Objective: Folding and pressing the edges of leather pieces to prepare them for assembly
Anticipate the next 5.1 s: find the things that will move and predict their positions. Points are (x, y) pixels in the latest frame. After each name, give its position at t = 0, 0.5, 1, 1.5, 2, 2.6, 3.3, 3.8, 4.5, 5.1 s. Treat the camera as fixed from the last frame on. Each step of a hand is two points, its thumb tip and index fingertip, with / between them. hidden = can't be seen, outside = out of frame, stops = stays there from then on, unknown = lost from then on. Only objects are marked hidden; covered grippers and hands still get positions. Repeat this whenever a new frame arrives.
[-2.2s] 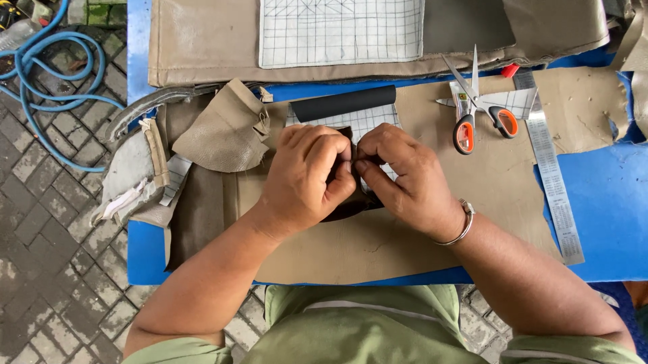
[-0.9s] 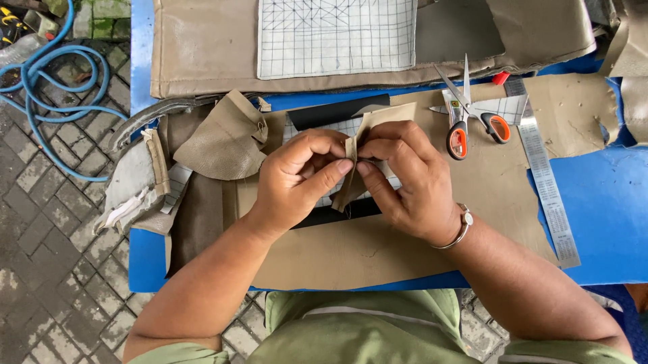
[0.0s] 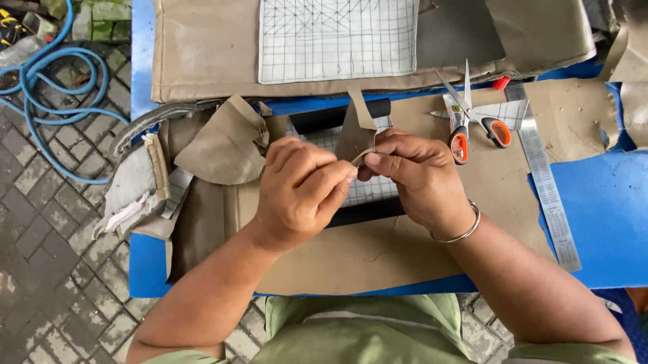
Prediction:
tan leather piece with folded edges: (356, 131) (359, 131) (352, 135) (348, 138) (349, 136) (348, 134) (349, 134) (347, 127) (352, 202) (396, 174)
left hand: (349, 172)/(351, 172) (349, 167)/(349, 163) (340, 168)/(338, 171) (337, 166)/(335, 168) (342, 170)/(342, 166) (331, 173)/(343, 175) (342, 165)/(337, 166) (337, 159)/(334, 176) (339, 171)/(339, 171) (288, 114)/(298, 109)
right hand: (367, 155)/(372, 171) (365, 160)/(370, 167) (358, 167)/(366, 178) (361, 164)/(368, 169) (366, 159)/(369, 166) (362, 160)/(365, 167) (362, 165)/(358, 165) (359, 168)/(359, 167) (353, 180)/(356, 157) (394, 131)/(391, 120)

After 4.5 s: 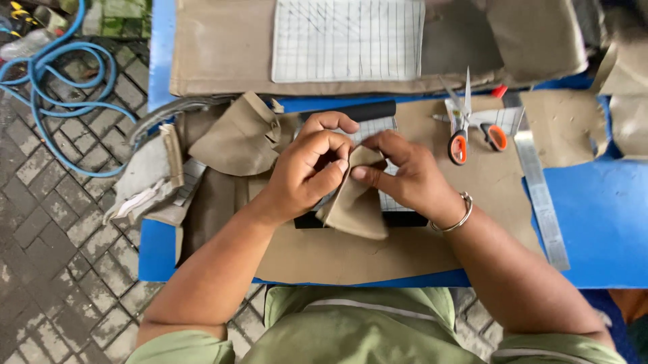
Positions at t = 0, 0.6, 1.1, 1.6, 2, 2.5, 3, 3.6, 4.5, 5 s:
tan leather piece with folded edges: (355, 194) (398, 169) (359, 159) (353, 159) (330, 112) (334, 130) (336, 104) (322, 92) (319, 62) (352, 71)
orange and black scissors: (467, 119) (467, 119) (467, 119) (467, 119) (467, 119) (463, 126) (476, 118) (326, 139) (320, 152) (330, 144)
left hand: (344, 163)/(344, 164) (300, 107)/(309, 103) (339, 133)/(338, 114) (334, 126)/(327, 118) (349, 137)/(336, 91) (325, 114)/(319, 104) (299, 110)/(308, 72) (301, 105)/(284, 62) (301, 117)/(253, 54) (325, 134)/(294, 64)
right hand: (356, 174)/(360, 153) (397, 128)/(394, 118) (380, 123)/(377, 121) (373, 119)/(380, 108) (334, 141)/(326, 133) (461, 149)/(477, 123) (482, 138)/(482, 113) (355, 173)/(335, 130) (351, 171)/(320, 161) (357, 166)/(323, 152)

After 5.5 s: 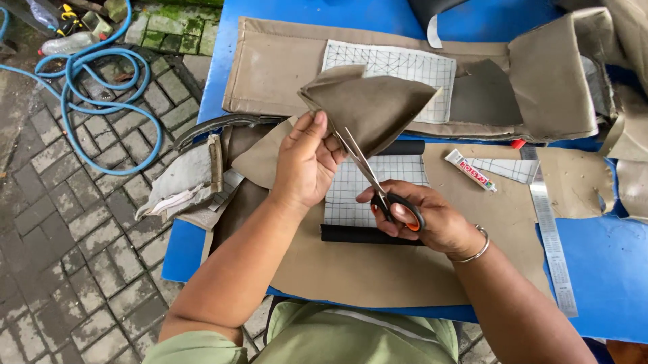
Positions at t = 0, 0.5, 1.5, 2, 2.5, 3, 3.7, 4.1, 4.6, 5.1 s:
tan leather piece with folded edges: (370, 107) (388, 120) (370, 150) (388, 175) (404, 142) (326, 108) (319, 109) (355, 112) (328, 120) (312, 117)
orange and black scissors: (375, 183) (380, 181) (466, 180) (456, 149) (493, 133) (404, 158) (410, 154) (414, 159) (397, 159) (381, 175)
left hand: (321, 116)/(327, 111) (340, 126)/(347, 124) (342, 136)/(348, 118) (367, 148)/(358, 117) (413, 253)/(423, 173) (358, 135)/(354, 136) (352, 139)/(346, 130) (365, 146)/(369, 136) (374, 135)/(361, 140) (336, 118)/(330, 118)
right hand: (394, 204)/(365, 196) (397, 204)/(367, 192) (467, 226)/(439, 206) (427, 161)/(457, 129) (441, 147)/(483, 123) (389, 179)/(389, 163) (399, 180)/(393, 160) (420, 186)/(398, 177) (404, 194)/(390, 181) (387, 212)/(379, 189)

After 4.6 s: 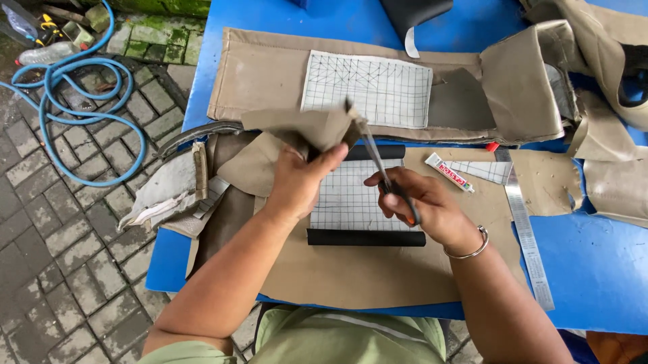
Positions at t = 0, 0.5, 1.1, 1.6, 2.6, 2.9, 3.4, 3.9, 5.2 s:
tan leather piece with folded edges: (312, 127) (297, 125) (307, 131) (311, 136) (339, 148) (341, 150) (346, 152) (352, 161) (357, 209)
orange and black scissors: (379, 164) (364, 179) (365, 177) (371, 175) (425, 175) (428, 169) (457, 165) (456, 174) (456, 174)
left hand: (356, 141)/(344, 146) (320, 125)/(315, 126) (332, 134)/(325, 133) (336, 146)/(327, 142) (358, 151)/(349, 156) (360, 156)/(353, 157) (367, 156)/(358, 148) (382, 172)/(371, 158) (376, 180)/(370, 176)
right hand: (386, 198)/(373, 185) (371, 216)/(363, 194) (375, 211)/(374, 180) (375, 207)/(372, 187) (423, 196)/(442, 187) (437, 193)/(442, 198) (476, 183)/(479, 191) (378, 181)/(390, 155) (381, 176)/(384, 172)

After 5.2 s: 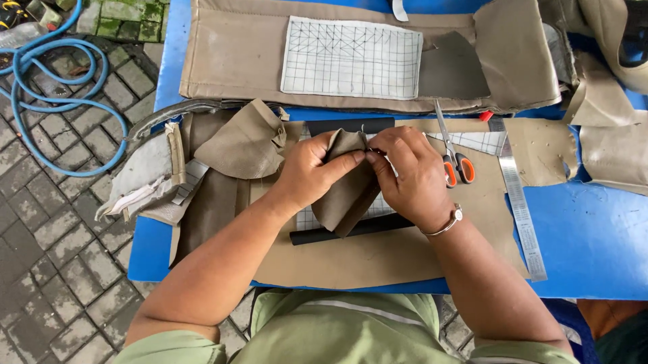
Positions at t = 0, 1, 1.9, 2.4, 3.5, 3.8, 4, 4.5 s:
tan leather piece with folded edges: (344, 187) (346, 192) (341, 198) (337, 199) (350, 155) (351, 157) (351, 161) (357, 167)
left hand: (363, 155)/(357, 151) (365, 160)/(350, 164) (359, 153)/(359, 148) (356, 147)/(354, 145) (360, 154)/(362, 151) (365, 160)/(358, 153) (365, 160)/(357, 155) (354, 162)/(352, 159)
right hand: (369, 150)/(372, 145) (369, 147)/(371, 146) (376, 150)/(374, 154) (367, 155)/(367, 152) (371, 152)/(374, 153) (370, 155)/(370, 159) (368, 156)/(369, 161) (372, 158)/(375, 142)

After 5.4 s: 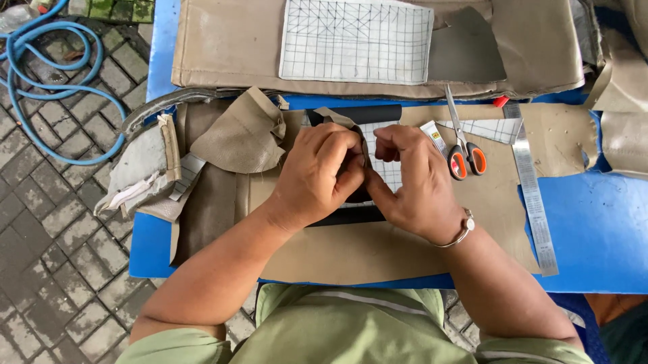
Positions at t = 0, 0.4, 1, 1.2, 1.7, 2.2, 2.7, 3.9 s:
tan leather piece with folded edges: (354, 152) (357, 156) (367, 155) (359, 161) (378, 149) (392, 144) (357, 134) (389, 121)
left hand: (362, 157)/(357, 153) (366, 159)/(358, 156) (369, 161)/(364, 160) (386, 174)/(371, 142) (374, 172)/(369, 142) (373, 169)/(377, 156) (372, 161)/(374, 152) (371, 121)/(344, 78)
right hand: (369, 164)/(382, 131) (381, 158)/(385, 135) (394, 149)/(408, 118) (387, 154)/(402, 116) (391, 156)/(417, 119) (394, 158)/(420, 123) (384, 159)/(404, 130) (429, 95)/(494, 47)

